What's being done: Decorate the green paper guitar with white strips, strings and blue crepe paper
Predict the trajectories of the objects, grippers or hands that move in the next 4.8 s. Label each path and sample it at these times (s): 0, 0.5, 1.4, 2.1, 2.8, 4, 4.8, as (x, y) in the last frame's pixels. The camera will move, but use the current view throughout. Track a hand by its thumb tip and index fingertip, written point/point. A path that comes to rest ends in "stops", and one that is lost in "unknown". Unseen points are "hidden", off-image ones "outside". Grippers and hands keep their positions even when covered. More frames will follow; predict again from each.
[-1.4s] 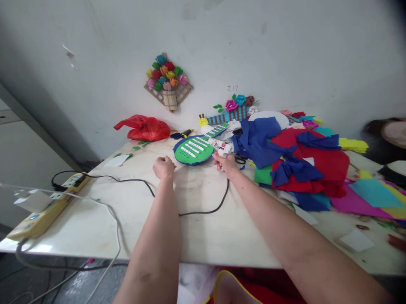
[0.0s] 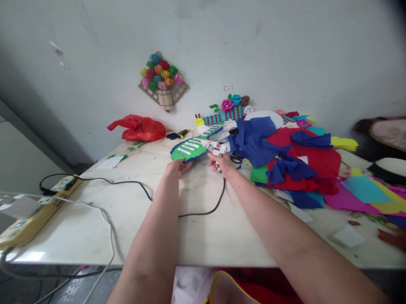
green paper guitar with blue trim: (192, 147) (192, 143) (183, 132) stops
white hot glue gun: (218, 149) (215, 149) (213, 152) (209, 155) (209, 155) (212, 152) (208, 155)
left hand: (185, 159)/(183, 158) (186, 159)/(183, 157) (179, 153)/(171, 156) (176, 153)/(170, 157) stops
right hand: (209, 154)/(211, 158) (209, 155)/(210, 159) (205, 159)/(206, 160) (203, 161)/(206, 165) (203, 161)/(205, 163) (204, 159)/(208, 162) (202, 163)/(207, 167)

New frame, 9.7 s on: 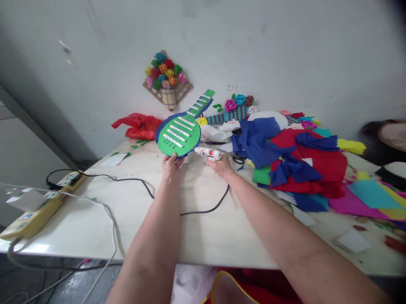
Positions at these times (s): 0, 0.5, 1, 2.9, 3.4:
green paper guitar with blue trim: (183, 130) (183, 131) (182, 130) (208, 128) (202, 124)
white hot glue gun: (211, 155) (207, 157) (217, 150) hidden (209, 165)
left hand: (177, 152)/(173, 155) (177, 152)/(173, 155) (176, 153)/(173, 154) (189, 154)/(186, 155) (187, 155)/(186, 153)
right hand: (208, 161)/(209, 163) (205, 165)/(207, 166) (214, 155)/(214, 156) (201, 163)/(208, 164) (207, 148)/(207, 154)

